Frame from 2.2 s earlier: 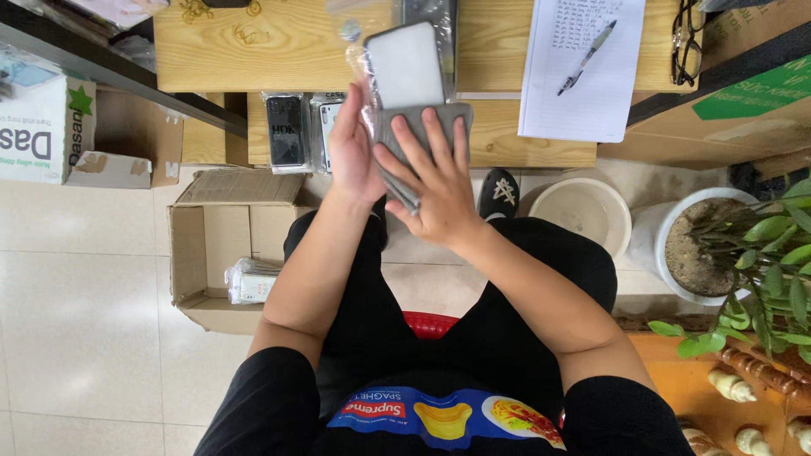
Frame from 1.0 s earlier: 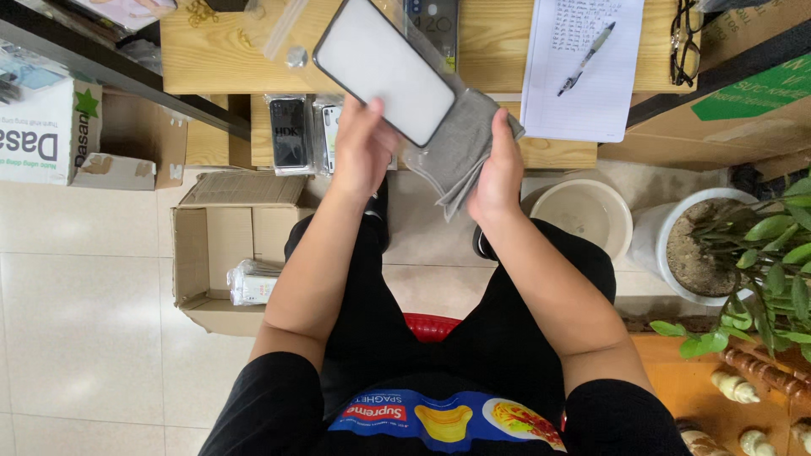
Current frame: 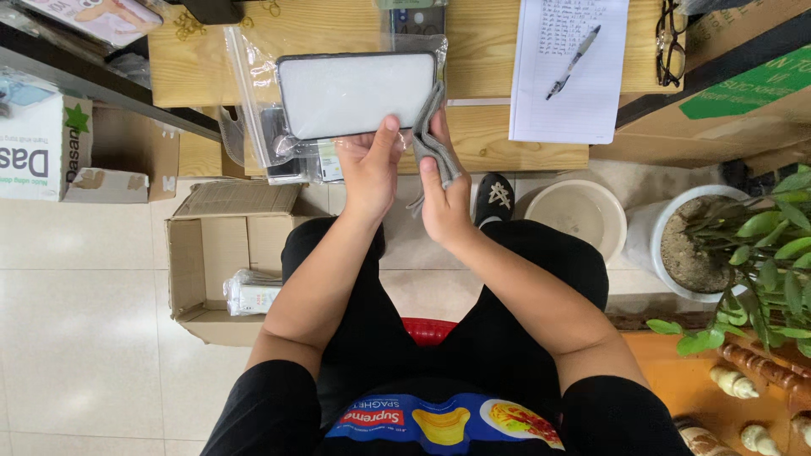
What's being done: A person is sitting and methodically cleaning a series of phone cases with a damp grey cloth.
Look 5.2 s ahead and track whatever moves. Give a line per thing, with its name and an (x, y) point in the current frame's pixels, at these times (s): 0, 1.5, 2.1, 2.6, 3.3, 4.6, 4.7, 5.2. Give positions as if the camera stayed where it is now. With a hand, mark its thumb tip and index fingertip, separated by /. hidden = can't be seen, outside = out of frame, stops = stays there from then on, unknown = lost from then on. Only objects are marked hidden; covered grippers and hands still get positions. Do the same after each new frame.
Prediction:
black-rimmed white phone case in clear zip bag: (356, 94) (335, 82) (392, 95) (363, 99) (392, 110) (435, 154) (432, 161) (417, 161)
grey cleaning cloth: (433, 139) (418, 160) (423, 134) (400, 147) (483, 106) (456, 114) (447, 126) (434, 136)
left hand: (394, 128)/(389, 116) (375, 106)/(362, 84) (349, 111)/(392, 85) (315, 97)/(386, 67) (354, 94)/(406, 91) (440, 168)/(443, 102) (434, 157)/(442, 155) (438, 157)/(450, 139)
right hand: (429, 164)/(438, 122) (425, 145)/(416, 169) (405, 192)/(396, 136) (401, 188)/(402, 135) (493, 145)/(457, 78) (436, 163)/(430, 111) (415, 176)/(401, 128) (398, 181)/(386, 137)

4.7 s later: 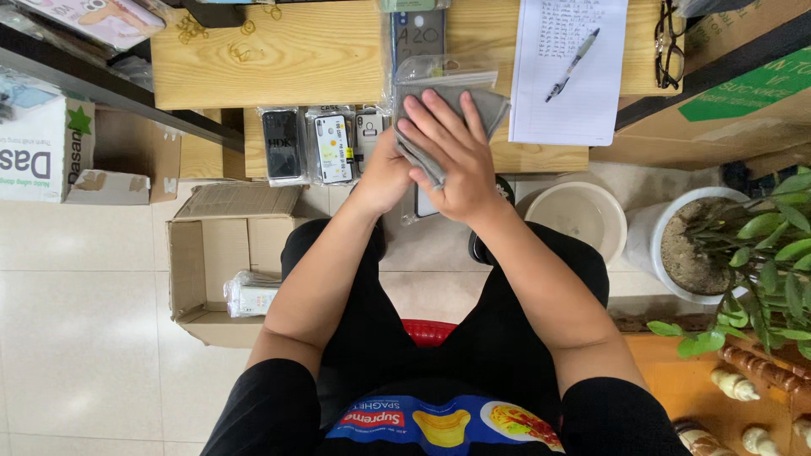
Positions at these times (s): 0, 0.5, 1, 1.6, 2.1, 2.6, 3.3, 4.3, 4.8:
black-rimmed white phone case in clear zip bag: (431, 160) (417, 160) (412, 158) (415, 169) (424, 178) (425, 175) (400, 158) (360, 113) (387, 122)
grey cleaning cloth: (446, 124) (433, 134) (476, 121) (437, 127) (435, 129) (435, 133) (466, 131) (414, 156) (468, 99)
left hand: (433, 156)/(442, 154) (438, 156)/(449, 137) (422, 143)/(430, 103) (426, 163)/(430, 126) (424, 168)/(435, 143) (431, 157)/(445, 119) (378, 115)/(390, 85) (311, 91)/(305, 54) (344, 89)/(353, 56)
right hand: (414, 175)/(400, 126) (397, 180)/(385, 135) (478, 110)/(473, 126) (415, 173)/(401, 126) (404, 187)/(392, 134) (410, 190)/(392, 146) (479, 118)/(491, 158) (406, 168)/(412, 137) (461, 134)/(467, 92)

